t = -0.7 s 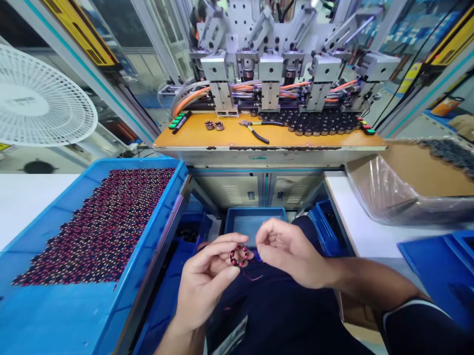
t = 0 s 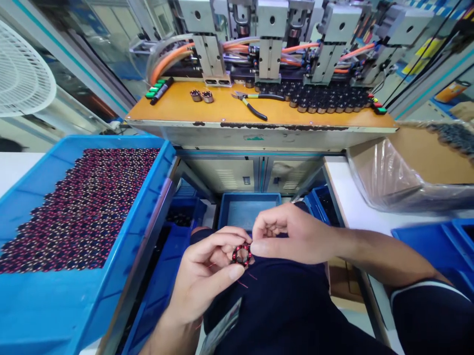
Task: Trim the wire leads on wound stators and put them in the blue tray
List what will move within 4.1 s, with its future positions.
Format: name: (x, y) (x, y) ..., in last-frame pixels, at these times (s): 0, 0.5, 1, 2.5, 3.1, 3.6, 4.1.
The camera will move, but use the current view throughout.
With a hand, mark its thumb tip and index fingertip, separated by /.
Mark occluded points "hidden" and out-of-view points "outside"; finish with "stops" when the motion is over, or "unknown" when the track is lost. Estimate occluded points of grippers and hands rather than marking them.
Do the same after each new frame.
red-wire wound stator: (243, 255) (255, 271) (245, 263) (240, 273) (242, 259) (246, 248) (244, 251)
left hand: (243, 269)/(243, 246) (255, 284)/(260, 253) (245, 275)/(244, 251) (236, 300)/(247, 265) (247, 281)/(250, 248) (248, 262)/(252, 239) (249, 295)/(235, 270)
right hand: (253, 251)/(261, 249) (241, 264)/(247, 262) (252, 239)/(260, 247) (250, 279)/(246, 266) (255, 255)/(253, 258) (260, 248)/(258, 250) (262, 241)/(259, 248)

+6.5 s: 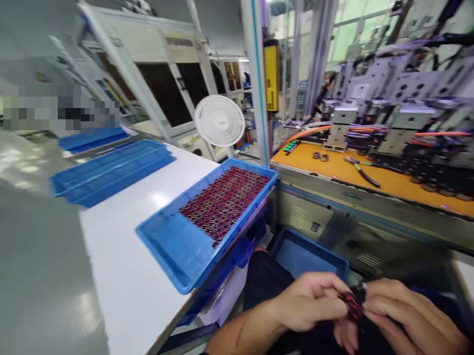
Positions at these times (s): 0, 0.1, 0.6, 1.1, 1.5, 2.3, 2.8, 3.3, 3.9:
red-wire wound stator: (351, 307) (343, 288) (354, 285) (349, 273) (343, 273) (359, 280) (350, 279) (355, 288) (361, 291)
left hand: (345, 312)/(353, 305) (349, 303)/(349, 289) (334, 280)/(344, 269) (348, 291)/(338, 280) (342, 286)/(339, 272) (318, 246)/(315, 237) (349, 293)/(358, 270) (354, 301)/(358, 284) (342, 301)/(363, 291)
right hand: (372, 310)/(362, 308) (371, 301)/(359, 303) (369, 285)/(362, 291) (374, 275)/(368, 282) (364, 281)/(368, 293) (354, 292)/(354, 273) (362, 292)/(360, 283) (386, 312)/(378, 309) (381, 291)/(375, 299)

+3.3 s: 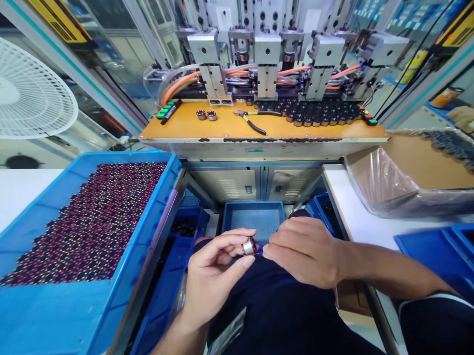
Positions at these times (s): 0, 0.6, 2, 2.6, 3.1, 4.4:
red-wire wound stator: (250, 247) (252, 249) (206, 234) (223, 234) (220, 235) (221, 245)
wire cutters with green and black handles: (252, 118) (252, 118) (273, 176) (261, 255) (258, 252) (262, 262)
left hand: (253, 258)/(249, 243) (248, 261)/(252, 249) (208, 245)/(206, 240) (224, 247)/(224, 238) (223, 245)/(222, 238) (225, 260)/(195, 253)
right hand: (271, 255)/(268, 254) (261, 243)/(260, 251) (277, 189)/(260, 169) (278, 279)/(242, 248) (273, 275)/(241, 255) (283, 296)/(246, 271)

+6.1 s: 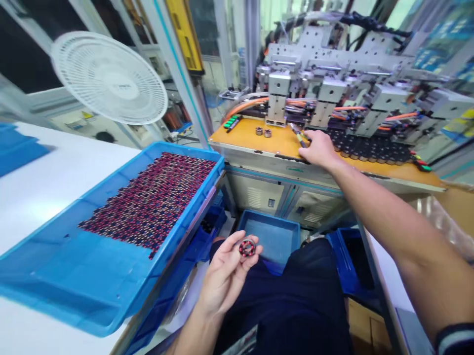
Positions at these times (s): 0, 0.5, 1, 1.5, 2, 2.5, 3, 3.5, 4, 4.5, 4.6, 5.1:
red-wire wound stator: (247, 248) (123, 273) (133, 256) hidden hidden hidden (158, 252) stops
copper-wire wound stator: (259, 131) (259, 131) (259, 131) (259, 131) (261, 132) (244, 171) (274, 252) (282, 256) (280, 259) (287, 261) (293, 262) (302, 276)
left hand: (240, 249)/(243, 234) (146, 274)/(148, 262) (145, 263)/(147, 251) (154, 234)/(139, 217) (267, 128)/(261, 120) (254, 175)/(237, 154) (277, 259)/(266, 228) (281, 266)/(275, 237) (283, 266)/(274, 233) (287, 272)/(292, 252) (292, 276)/(295, 250) (307, 281)/(309, 261)

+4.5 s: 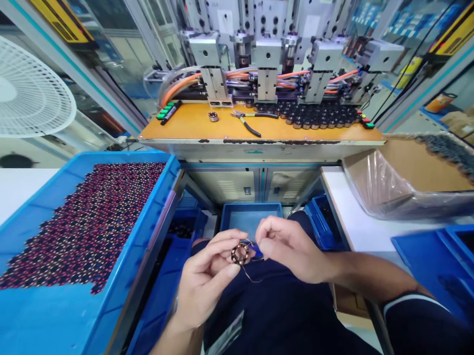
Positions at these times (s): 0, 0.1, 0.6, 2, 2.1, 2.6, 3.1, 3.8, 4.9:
copper-wire wound stator: (241, 254) (245, 255) (255, 266) (245, 267) (243, 267) (236, 270) (238, 274) (243, 259) (250, 264)
left hand: (237, 268)/(237, 247) (242, 271)/(242, 243) (254, 273)/(258, 250) (248, 287)/(246, 253) (247, 288)/(245, 253) (239, 292)/(242, 259) (235, 293)/(247, 263) (247, 285)/(243, 241) (244, 266)/(255, 258)
right hand: (252, 251)/(261, 252) (249, 253)/(260, 255) (251, 259)/(251, 253) (255, 258)/(256, 266) (254, 257)/(255, 266) (263, 271)/(263, 271) (249, 280)/(249, 273) (254, 260)/(253, 261) (262, 267)/(260, 266)

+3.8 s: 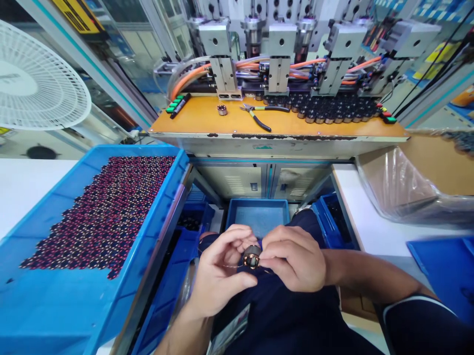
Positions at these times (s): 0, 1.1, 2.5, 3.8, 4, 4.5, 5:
copper-wire wound stator: (252, 258) (259, 264) (267, 261) (257, 243) (254, 241) (263, 231) (259, 234)
left hand: (256, 285)/(252, 240) (253, 267)/(264, 258) (260, 265)/(275, 252) (260, 255)/(248, 245) (257, 254)/(247, 246) (229, 225)/(235, 220) (261, 246)/(259, 225)
right hand: (264, 261)/(262, 262) (272, 269)/(270, 267) (278, 261)/(274, 260) (271, 239)/(275, 248) (262, 253)/(270, 256) (264, 244)/(263, 228) (268, 248)/(265, 240)

